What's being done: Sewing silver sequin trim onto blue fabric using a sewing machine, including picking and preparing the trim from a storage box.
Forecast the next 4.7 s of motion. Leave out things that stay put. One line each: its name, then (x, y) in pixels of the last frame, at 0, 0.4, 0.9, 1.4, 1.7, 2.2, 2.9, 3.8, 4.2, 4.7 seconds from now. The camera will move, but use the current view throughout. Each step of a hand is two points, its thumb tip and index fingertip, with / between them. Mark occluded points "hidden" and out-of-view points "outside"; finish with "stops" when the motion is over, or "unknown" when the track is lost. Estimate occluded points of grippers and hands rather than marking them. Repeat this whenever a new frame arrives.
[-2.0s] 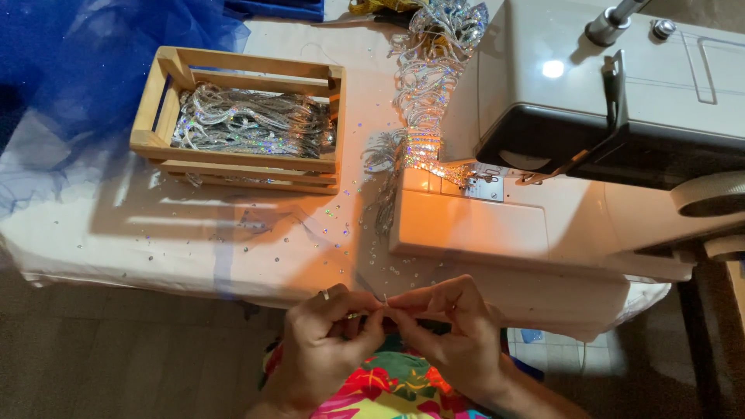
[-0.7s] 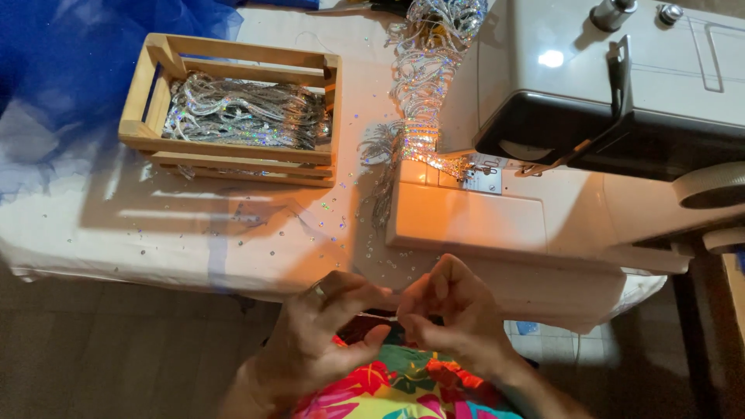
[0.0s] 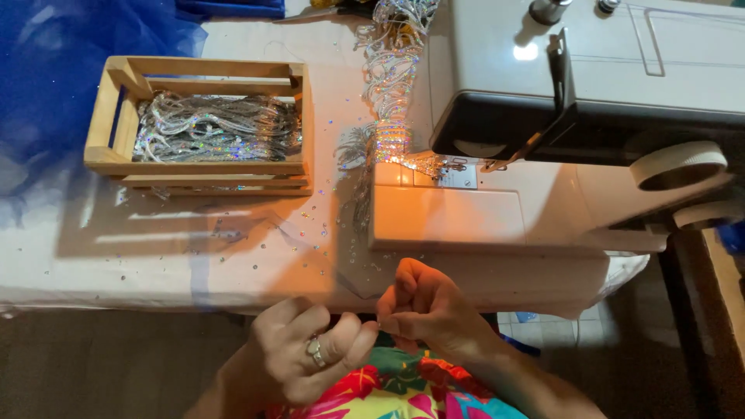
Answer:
silver sequin strand: (370, 320) (384, 310) (427, 175) hidden hidden hidden hidden hidden hidden hidden
left hand: (365, 340)/(371, 328) (375, 327)/(387, 316) (432, 194)/(415, 197) (428, 179)/(419, 192) (419, 177)/(405, 198) (429, 172)/(417, 172) (453, 171)/(442, 177) (418, 185)/(411, 180) (400, 203)/(415, 205) (395, 190)/(402, 206)
right hand: (383, 322)/(413, 293) (393, 313)/(424, 288) (444, 208)/(473, 200) (439, 200)/(446, 186) (440, 204)/(448, 185) (444, 207)/(451, 192) (449, 207)/(457, 185) (430, 223)/(451, 191) stops

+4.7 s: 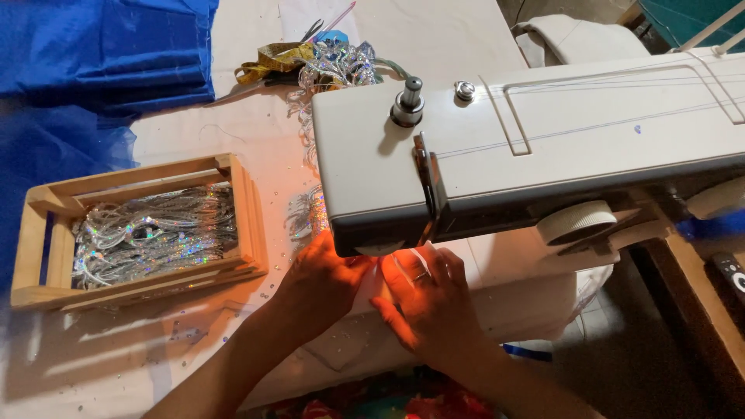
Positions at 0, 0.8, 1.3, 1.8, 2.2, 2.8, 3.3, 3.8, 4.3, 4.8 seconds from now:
silver sequin strand: hidden hidden hidden hidden (123, 235) (93, 228) (144, 334) (246, 412) (279, 396) (287, 387)
left hand: (338, 265)/(347, 281) (323, 278)/(333, 276) (313, 294)/(323, 292) (86, 289)/(109, 272) (124, 226)/(113, 251) (85, 192)/(82, 199) (70, 339)/(80, 340) outside (305, 386)/(302, 378) (312, 378)/(311, 373)
right hand: (378, 294)/(386, 261) (371, 302)/(383, 262) (371, 303)/(380, 262) (369, 304)/(372, 262) (396, 317)/(400, 280) (426, 342)/(419, 315) outside/(300, 365) (302, 393)/(302, 380) (311, 401)/(284, 383) (329, 390)/(325, 333)

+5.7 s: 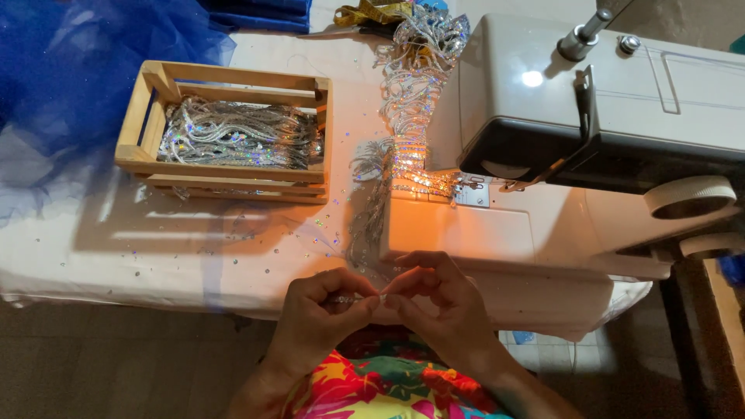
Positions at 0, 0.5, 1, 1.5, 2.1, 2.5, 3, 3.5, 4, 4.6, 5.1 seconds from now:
silver sequin strand: (352, 299) (349, 302) (354, 307) (359, 310) (363, 313) (364, 304) (367, 301) (376, 298) (374, 300) (412, 224) (441, 200)
left hand: (374, 301)/(371, 303) (372, 302)/(368, 303) (372, 311)/(374, 310) (386, 311)/(381, 313) (383, 314)/(382, 308) (382, 318)/(385, 283) (389, 311)/(384, 307) (397, 307)/(393, 307) (397, 310)/(389, 310) (438, 229)/(431, 229) (449, 202)/(431, 210)
right hand: (388, 302)/(397, 267) (395, 312)/(423, 280) (390, 309)/(426, 284) (395, 312)/(435, 291) (393, 310)/(440, 290) (399, 310)/(440, 290) (401, 308)/(446, 288) (406, 304)/(450, 286) (402, 308)/(447, 288) (477, 237)/(494, 225) (472, 226)/(466, 222)

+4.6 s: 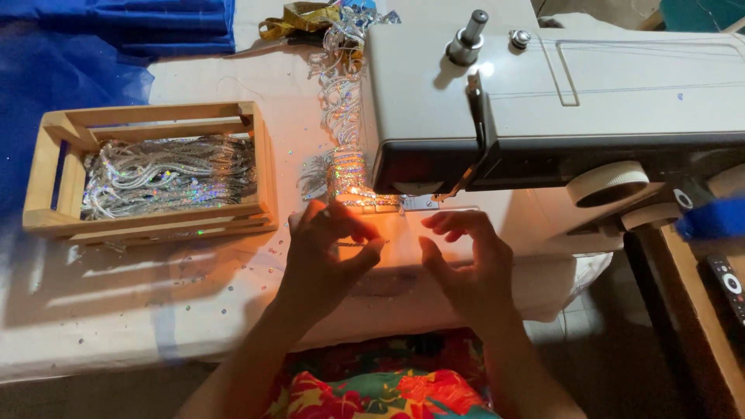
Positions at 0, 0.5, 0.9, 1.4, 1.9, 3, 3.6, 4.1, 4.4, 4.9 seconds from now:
silver sequin strand: (353, 244) (384, 211) (388, 208) hidden hidden hidden hidden hidden hidden hidden
left hand: (380, 245)/(374, 246) (393, 212)/(377, 223) (396, 212)/(370, 222) (392, 210)/(372, 220) (393, 209)/(382, 213) (370, 227)/(393, 223) (379, 231)/(400, 219) (380, 232)/(403, 218) (380, 233)/(402, 217) (383, 236)/(403, 211)
right hand: (422, 246)/(435, 232) (417, 234)/(412, 231) (409, 236)/(411, 226) (414, 237)/(412, 227) (413, 234)/(411, 225) (419, 234)/(409, 233) (416, 239)/(413, 240) (421, 236)/(415, 241) (418, 238)/(413, 241) (422, 237)/(411, 236)

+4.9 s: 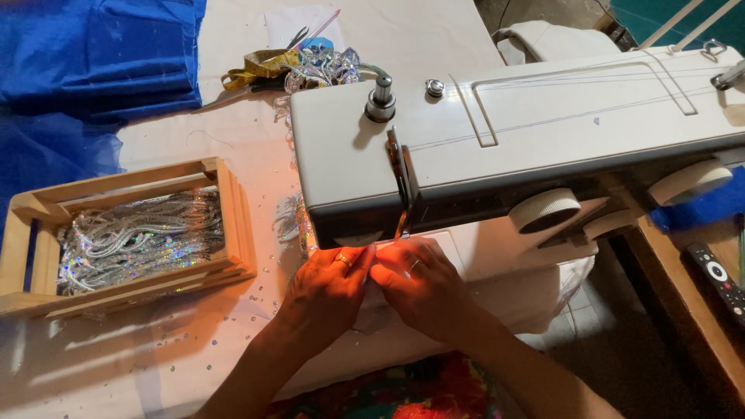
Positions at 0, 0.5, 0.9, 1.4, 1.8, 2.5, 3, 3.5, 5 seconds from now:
right hand: (387, 272)/(376, 272) (389, 274)/(370, 266) (388, 274)/(371, 269) (388, 274)/(380, 276) (384, 278)/(374, 273) (386, 279)/(381, 277) (388, 279)/(381, 278) (391, 283)/(381, 279) (441, 211)/(442, 210)

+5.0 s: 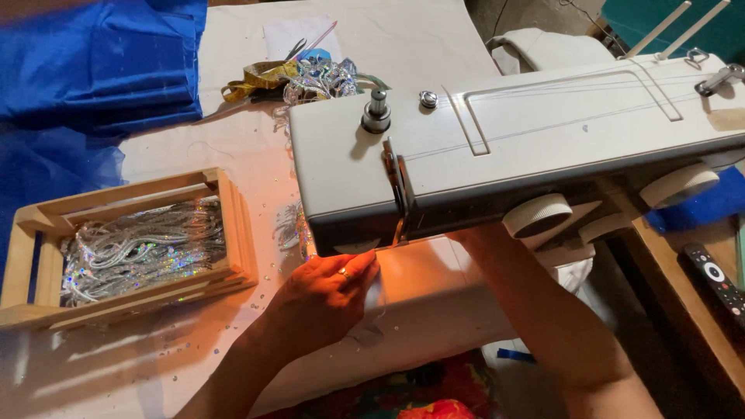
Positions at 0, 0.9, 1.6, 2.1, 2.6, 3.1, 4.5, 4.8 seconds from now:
left hand: (357, 282)/(372, 264) (373, 305)/(372, 268) (375, 306)/(375, 259) (376, 302)/(375, 255) (376, 297)/(366, 259) (377, 299)/(362, 263) (336, 313)/(317, 285) (339, 318)/(319, 302)
right hand: (440, 217)/(441, 216) (443, 228)/(443, 229) (443, 234)/(442, 236) (444, 237)/(441, 241) (445, 239)/(442, 244) (448, 238)/(442, 246) (396, 324)/(383, 314) (400, 309)/(385, 305)

